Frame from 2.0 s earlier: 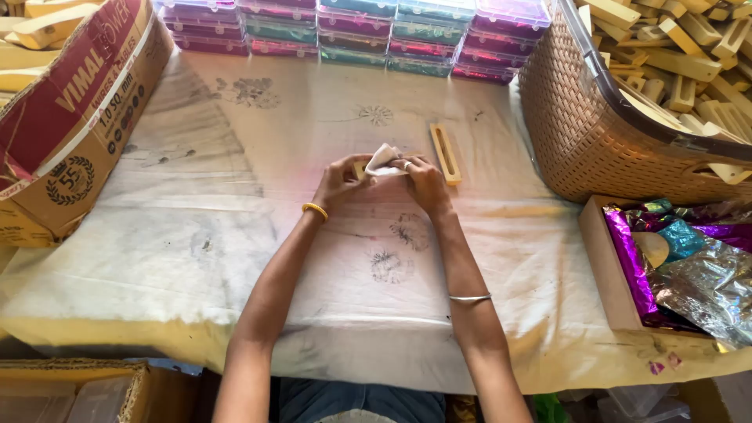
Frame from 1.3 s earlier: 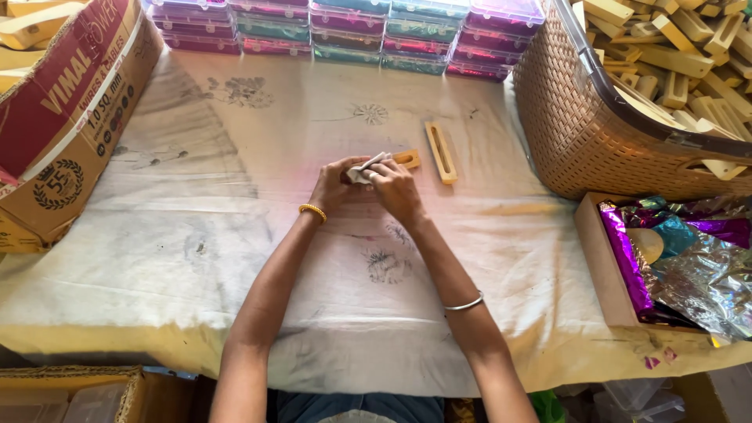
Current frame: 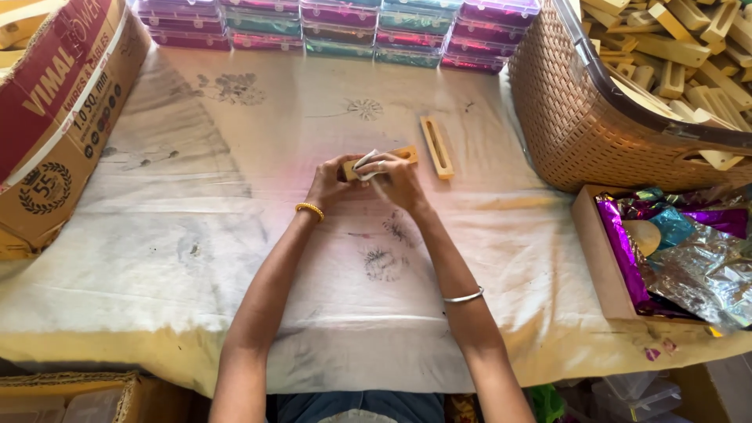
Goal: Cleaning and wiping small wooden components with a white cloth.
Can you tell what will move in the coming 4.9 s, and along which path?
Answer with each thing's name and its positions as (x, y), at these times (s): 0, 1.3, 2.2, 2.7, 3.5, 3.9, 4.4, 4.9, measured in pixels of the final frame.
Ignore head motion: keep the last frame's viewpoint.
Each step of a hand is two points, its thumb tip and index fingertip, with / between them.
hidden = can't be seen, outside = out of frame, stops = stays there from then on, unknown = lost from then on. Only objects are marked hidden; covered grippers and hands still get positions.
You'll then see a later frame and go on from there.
slotted wooden block: (380, 163) (381, 161) (379, 155) (385, 175) (396, 164) (389, 159) (381, 169) (397, 165)
white cloth: (368, 166) (361, 162) (401, 156) (362, 167) (380, 170) (408, 159) (374, 165) (369, 165)
left hand: (366, 183)/(362, 156) (357, 180)/(347, 143) (363, 168)/(362, 151) (360, 164)/(359, 147) (367, 166)/(366, 146) (362, 160)/(365, 156) (359, 156)/(363, 161) (364, 162)/(363, 160)
right hand: (370, 175)/(357, 171) (355, 178)/(351, 172) (399, 161)/(398, 149) (357, 170)/(357, 156) (378, 166)/(375, 148) (420, 157)/(420, 147) (380, 163)/(380, 152) (379, 161)/(374, 153)

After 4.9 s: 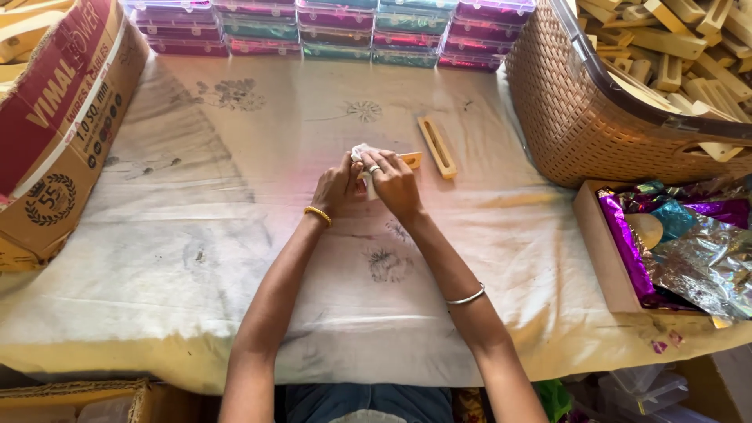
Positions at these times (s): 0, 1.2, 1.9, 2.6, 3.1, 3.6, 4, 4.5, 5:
slotted wooden block: (392, 165) (388, 168) (386, 172) (389, 177) (389, 178) (392, 174) (397, 175) (409, 172) (406, 156)
white cloth: (364, 165) (405, 166) (395, 166) (394, 164) (378, 169) (416, 152) (425, 152) (428, 147) (409, 167)
left hand: (359, 162)/(358, 160) (373, 171)/(360, 148) (359, 168)/(359, 144) (358, 170)/(367, 146) (363, 177)/(368, 170) (362, 181)/(370, 168) (380, 186)/(377, 181) (404, 211)/(395, 166) (402, 200)/(389, 166)
right hand: (374, 161)/(369, 152) (409, 152)/(404, 155) (397, 161)/(399, 164) (401, 161)/(403, 173) (381, 167)/(385, 175) (431, 141)/(423, 157) (446, 141)/(435, 162) (453, 145)/(438, 147) (431, 150)/(418, 147)

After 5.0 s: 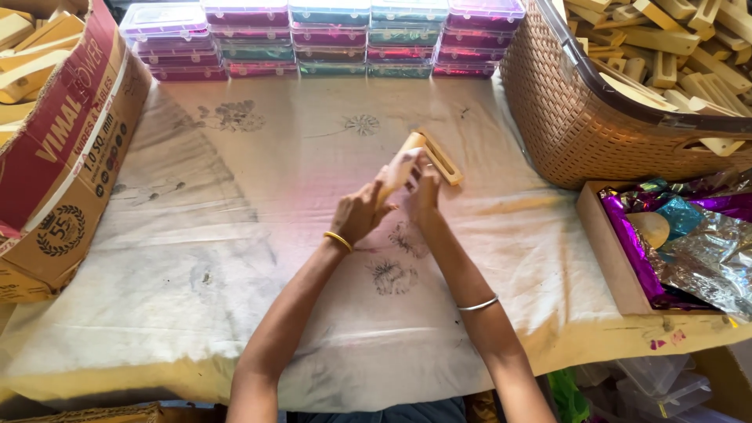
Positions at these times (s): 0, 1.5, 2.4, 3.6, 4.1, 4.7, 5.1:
slotted wooden block: (398, 161) (386, 156) (387, 155) (366, 152) (381, 163) (374, 173) (364, 174)
white cloth: (403, 172) (403, 164) (393, 174) (364, 192) (382, 189) (355, 175) (371, 174)
left hand: (397, 205)/(382, 172) (377, 186)/(371, 161) (374, 185)/(369, 160) (354, 168)/(355, 158) (354, 163)/(362, 165) (331, 160)/(347, 179) (335, 160)/(351, 173)
right hand: (424, 153)/(410, 151) (431, 143)/(399, 147) (397, 160)/(393, 159) (365, 183)/(362, 181) (385, 172)/(390, 167) (357, 188)/(354, 181) (361, 190)/(360, 173)

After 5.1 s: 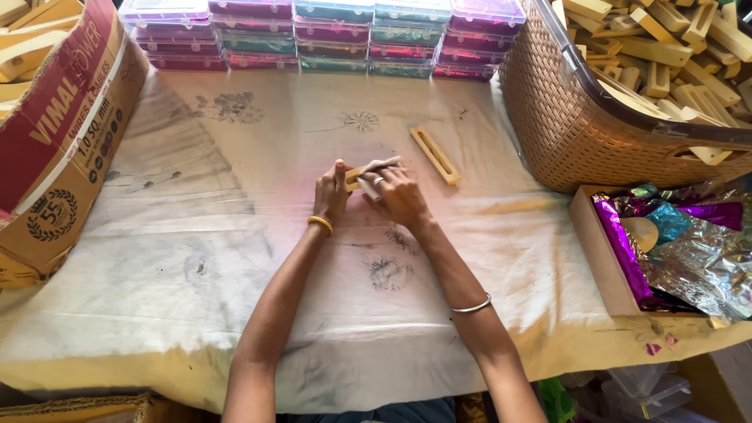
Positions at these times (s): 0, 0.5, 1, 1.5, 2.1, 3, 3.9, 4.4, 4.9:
slotted wooden block: (369, 174) (372, 175) (372, 174) (377, 174) (374, 172) (380, 174) (384, 168) (383, 173) (390, 169)
white cloth: (376, 174) (391, 165) (391, 163) (370, 174) (375, 161) (371, 167) (361, 166) (378, 168) (407, 164)
left hand: (340, 159)/(356, 173) (346, 160)/(356, 172) (345, 159)/(355, 173) (350, 162)/(354, 174) (347, 159)/(352, 173) (340, 162)/(352, 162) (343, 162)/(352, 173) (365, 173)/(365, 145) (364, 170)/(367, 144)
right hand: (365, 190)/(365, 173) (391, 176)/(389, 166) (385, 179)/(383, 171) (380, 186)/(366, 176) (381, 172)/(377, 158) (349, 197)/(358, 161) (364, 185)/(353, 158) (381, 170)/(384, 158) (410, 167)/(414, 159)

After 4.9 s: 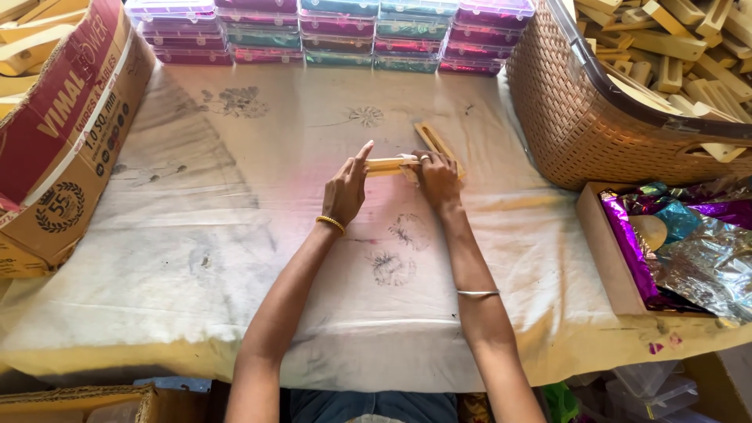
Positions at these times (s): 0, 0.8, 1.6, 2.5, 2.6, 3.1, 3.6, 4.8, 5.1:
white cloth: (409, 161) (399, 166) hidden (351, 169) (352, 170) (400, 161) (360, 162) (379, 164) (370, 170)
left hand: (365, 166)/(369, 141) (377, 177)/(374, 156) (367, 173)/(373, 159) (353, 178)/(350, 173) (355, 175)/(348, 175) (349, 157)/(362, 158) (355, 159)/(365, 160) (378, 181)/(371, 167) (385, 183)/(378, 172)
right hand: (413, 164)/(416, 156) (402, 163)/(406, 159) (369, 182)/(371, 173) (357, 176)/(350, 155) (360, 177)/(351, 155) (406, 164)/(402, 147) (370, 170)/(364, 149) (386, 165)/(375, 158) (379, 176)/(369, 159)

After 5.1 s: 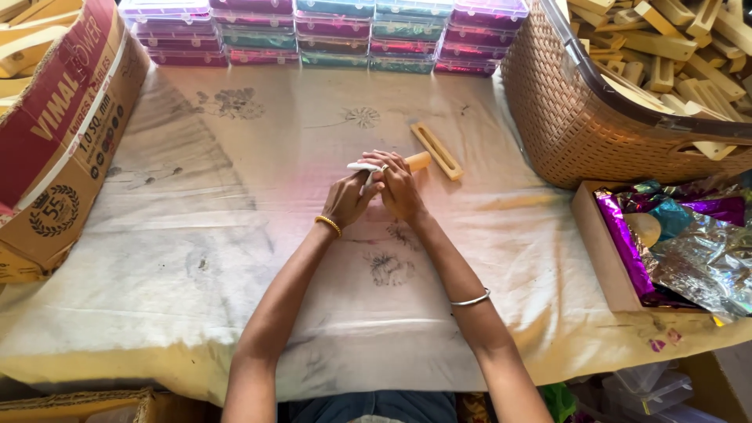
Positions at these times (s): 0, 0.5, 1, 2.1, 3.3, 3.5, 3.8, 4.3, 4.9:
slotted wooden block: (399, 167) (387, 170) (389, 165) (373, 168) (376, 178) (382, 178) (379, 177) (373, 177) (382, 169)
white cloth: (364, 170) (400, 161) (355, 161) (402, 169) (396, 172) (368, 181) (391, 168) (381, 160) (388, 160)
left hand: (380, 184)/(373, 173) (369, 172)/(370, 175) (358, 164)/(360, 158) (349, 153)/(355, 163) (371, 188)/(361, 167) (366, 185)/(359, 167) (371, 189)/(361, 167) (367, 185)/(353, 159) (367, 178)/(356, 146)
right hand: (373, 176)/(363, 159) (409, 153)/(406, 150) (360, 174)/(359, 152) (413, 152)/(412, 162) (394, 164)/(403, 165) (363, 180)/(366, 175) (397, 163)/(406, 161) (390, 159)/(396, 156) (397, 169)/(399, 156)

